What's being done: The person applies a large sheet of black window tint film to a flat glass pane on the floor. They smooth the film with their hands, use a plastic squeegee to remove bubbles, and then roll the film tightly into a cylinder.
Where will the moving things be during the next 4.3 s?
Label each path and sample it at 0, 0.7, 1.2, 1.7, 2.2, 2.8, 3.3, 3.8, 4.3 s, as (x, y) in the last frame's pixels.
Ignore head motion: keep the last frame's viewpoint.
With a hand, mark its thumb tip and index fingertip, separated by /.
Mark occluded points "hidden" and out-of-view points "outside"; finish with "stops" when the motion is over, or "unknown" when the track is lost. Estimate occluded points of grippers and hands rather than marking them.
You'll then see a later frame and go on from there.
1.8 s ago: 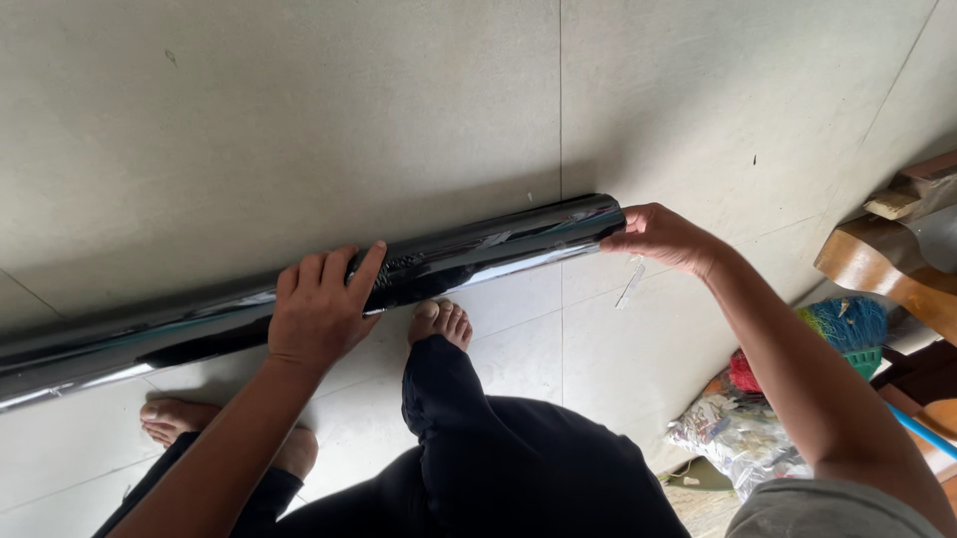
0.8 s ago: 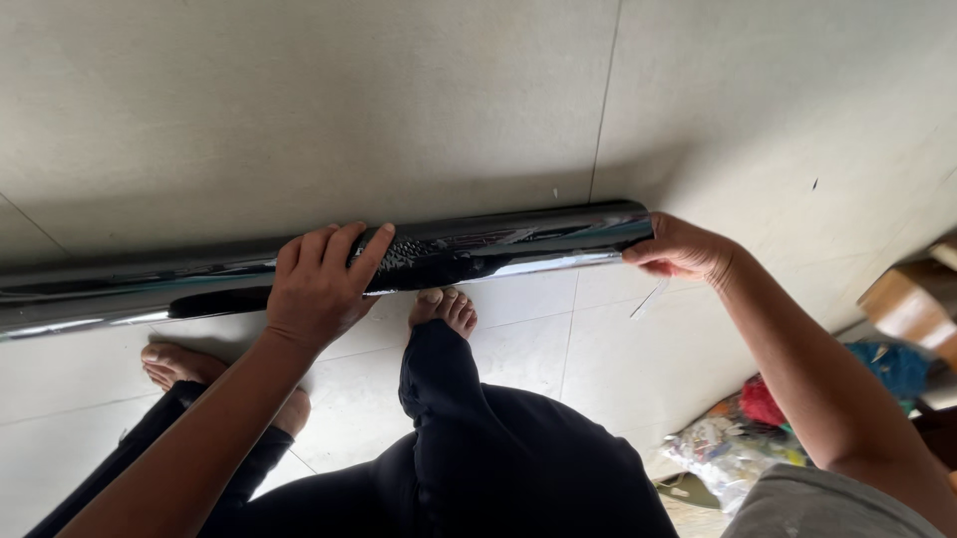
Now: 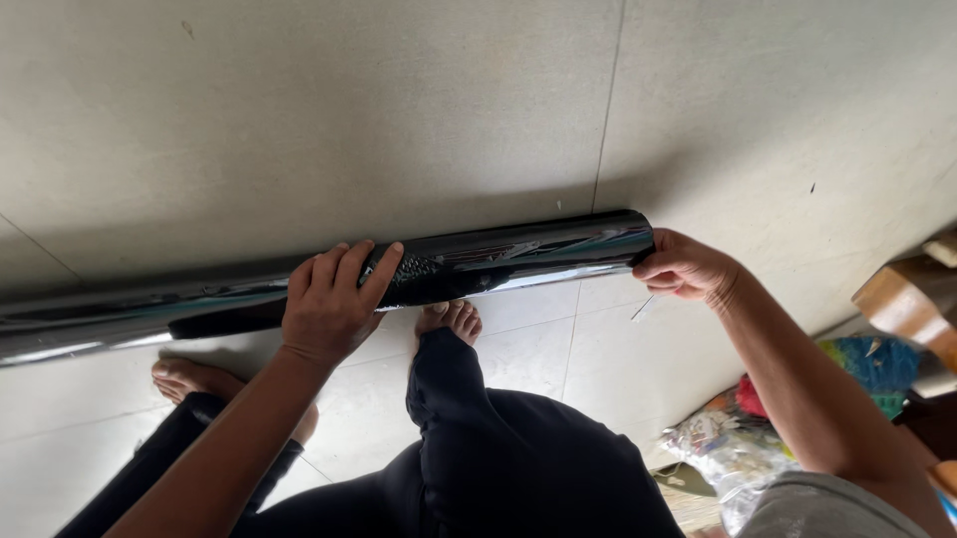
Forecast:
roll of black window tint film: (284, 293) (303, 287) (294, 302) (293, 294) (292, 301) (291, 304) (291, 302) (290, 303) (283, 306)
left hand: (387, 291)/(394, 246) (372, 308)/(391, 243) (384, 294)/(407, 259) (380, 299)/(404, 260) (384, 286)/(412, 258) (382, 291)/(413, 262) (381, 283)/(410, 258) (381, 286)/(413, 262) (376, 290)/(406, 260)
right hand: (635, 274)/(635, 264) (626, 259)/(619, 251) (626, 284)/(627, 274) (628, 238)/(636, 246) (635, 257)/(643, 221) (634, 253)/(627, 248) (627, 265)/(633, 268) stops

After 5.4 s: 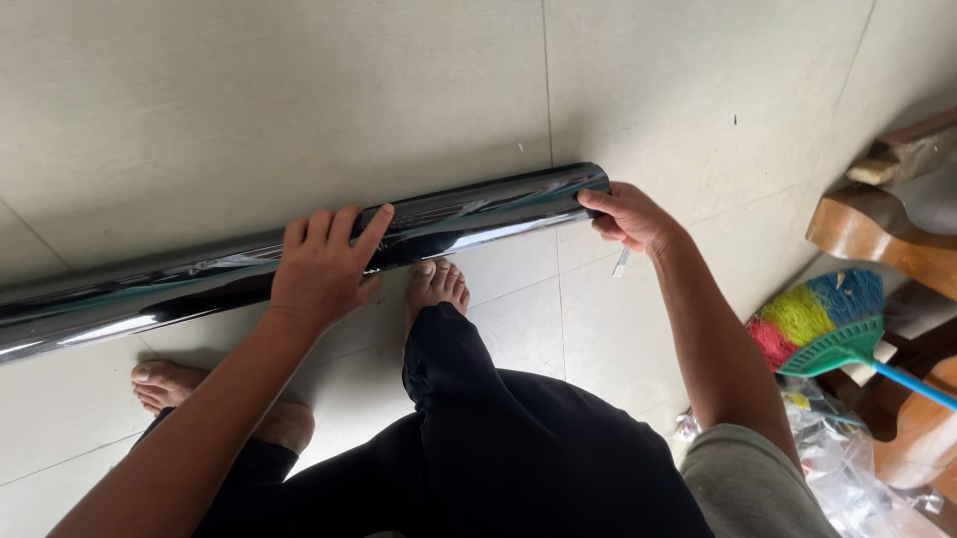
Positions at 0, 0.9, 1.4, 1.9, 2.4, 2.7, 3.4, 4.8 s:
roll of black window tint film: (269, 271) (271, 295) (276, 301) (261, 307) (102, 269) (190, 277) (264, 273) (261, 285)
left hand: (371, 272)/(384, 209) (366, 277)/(399, 244) (368, 280)/(400, 251) (364, 286)/(396, 253) (353, 220)/(373, 177) (359, 244)/(382, 207) (367, 269)/(387, 220) (362, 287)/(383, 233)
right hand: (582, 190)/(591, 203) (599, 234)/(600, 227) (597, 241)/(601, 233) (591, 241)/(593, 241) (535, 125)/(541, 130) (558, 198)/(565, 199) (566, 213)/(575, 212) (580, 217)/(587, 218)

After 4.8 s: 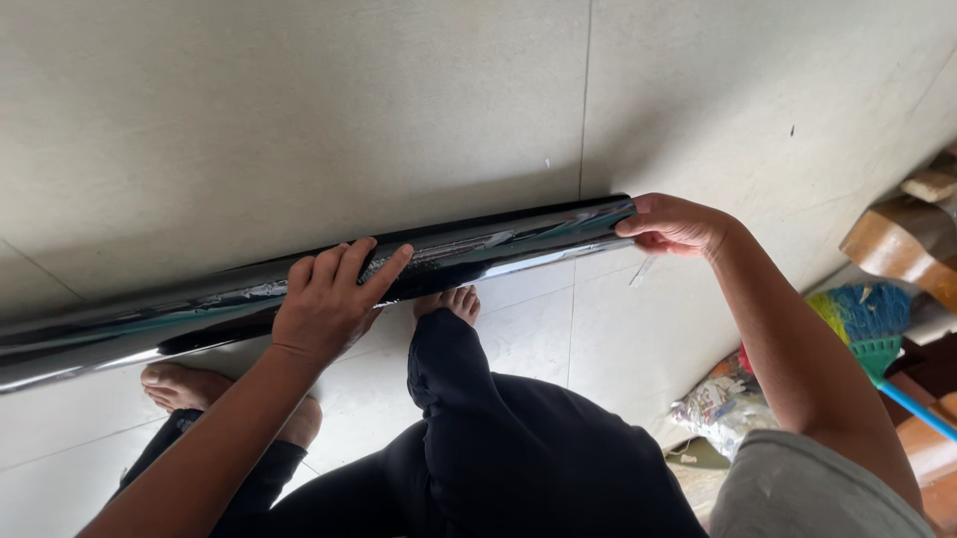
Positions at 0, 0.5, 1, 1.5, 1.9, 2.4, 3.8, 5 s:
roll of black window tint film: (277, 299) (278, 306) (279, 300) (252, 290) (238, 303) (128, 312) hidden (152, 278)
left hand: (381, 300)/(405, 252) (370, 281)/(409, 256) (376, 289)/(408, 252) (374, 300)/(401, 235) (291, 327)/(311, 265) (52, 409)/outside unknown
right hand: (617, 228)/(624, 229) (618, 242)/(612, 227) (620, 232)/(620, 235) (619, 205)/(612, 223) (507, 270)/(512, 228) (431, 279)/(394, 209) (256, 352)/(173, 284) (535, 220)/(554, 192)

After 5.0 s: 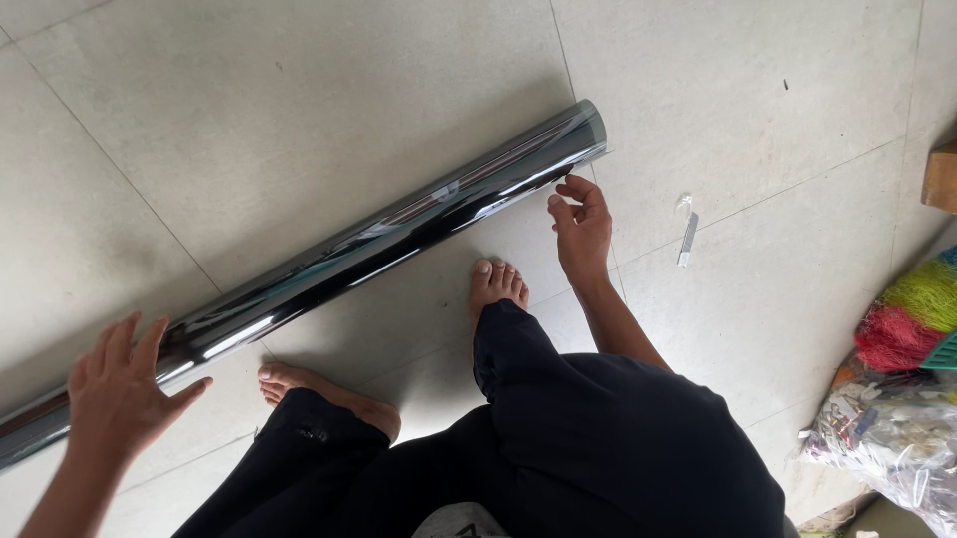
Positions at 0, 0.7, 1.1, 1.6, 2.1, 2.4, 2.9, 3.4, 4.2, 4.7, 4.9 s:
roll of black window tint film: (277, 297) (290, 290) (295, 287) (300, 277) (298, 287) (298, 294) (299, 295) (303, 299) (299, 308) (295, 322) (288, 326)
left hand: (210, 383)/(166, 315) (486, 232)/(478, 168) (493, 205)/(470, 152) (491, 206)/(467, 151) (451, 253)/(441, 175) (450, 256)/(439, 182) (451, 259)/(443, 187) (456, 265)/(449, 192) (434, 280)/(422, 207) (437, 285)/(430, 219) (440, 288)/(429, 219)
right hand: (553, 201)/(566, 180) (570, 177)/(595, 156) (589, 172)/(607, 156) (566, 178)/(606, 146) (581, 186)/(581, 187) (541, 222)/(559, 191) (516, 220)/(525, 192) (503, 234)/(508, 209) (533, 215)/(557, 168) (520, 239)/(520, 216) (515, 228)/(512, 224)

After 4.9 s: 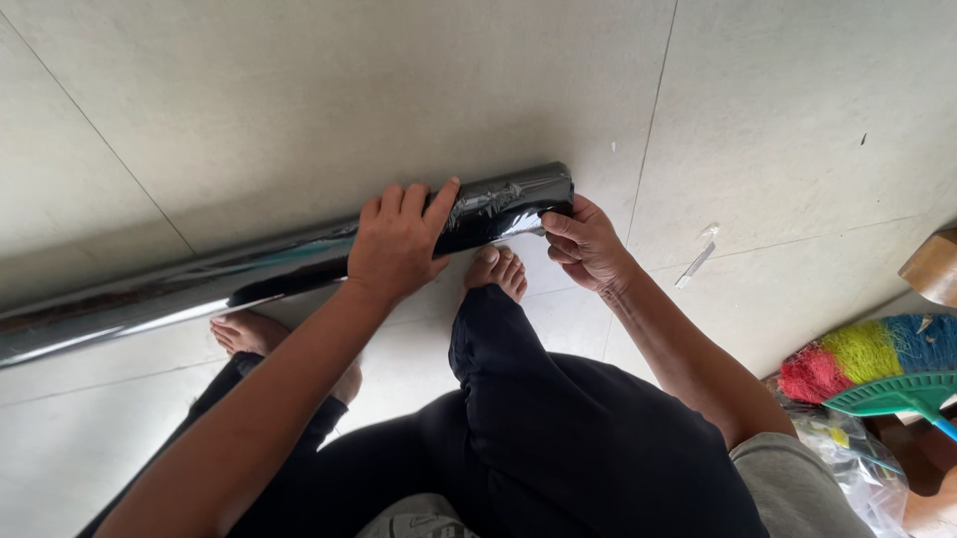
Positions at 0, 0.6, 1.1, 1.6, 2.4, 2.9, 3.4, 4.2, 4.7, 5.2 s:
roll of black window tint film: (262, 273) (269, 279) (274, 286) (277, 288) (274, 298) (275, 294) (275, 299) (273, 301) (264, 298) (272, 300)
left hand: (443, 257)/(452, 181) (422, 273)/(459, 210) (424, 255)/(466, 218) (425, 290)/(454, 211) (426, 288)/(453, 215) (426, 291)/(460, 222) (437, 296)/(468, 229) (451, 276)/(475, 225) (446, 281)/(471, 222) (446, 285)/(469, 231)
right hand: (546, 216)/(542, 207) (555, 237)/(561, 215) (569, 257)/(551, 243) (550, 256)/(546, 246) (563, 269)/(533, 248) (562, 250)/(548, 240) (556, 253)/(546, 252) (560, 241)/(547, 250) (558, 259)/(537, 252) (560, 272)/(530, 260)

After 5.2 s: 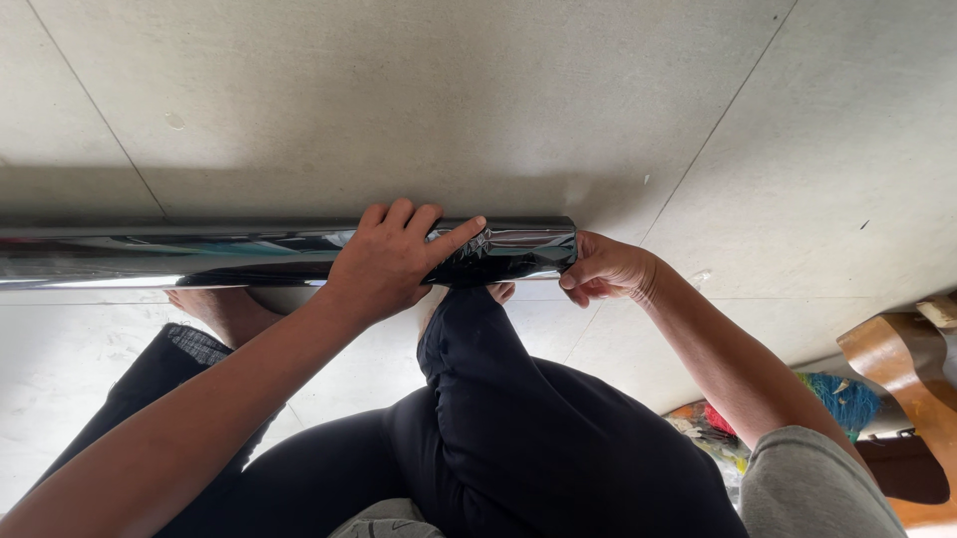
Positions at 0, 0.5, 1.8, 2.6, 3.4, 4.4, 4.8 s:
left hand: (442, 271)/(480, 223) (425, 277)/(480, 217) (442, 277)/(486, 223) (453, 259)/(492, 219) (435, 249)/(489, 220) (444, 256)/(489, 212) (444, 265)/(489, 210)
right hand: (561, 283)/(532, 261) (540, 281)/(530, 261) (547, 277)/(542, 268) (556, 291)/(541, 264) (550, 263)/(550, 272) (559, 239)/(557, 243) (552, 277)/(549, 267)

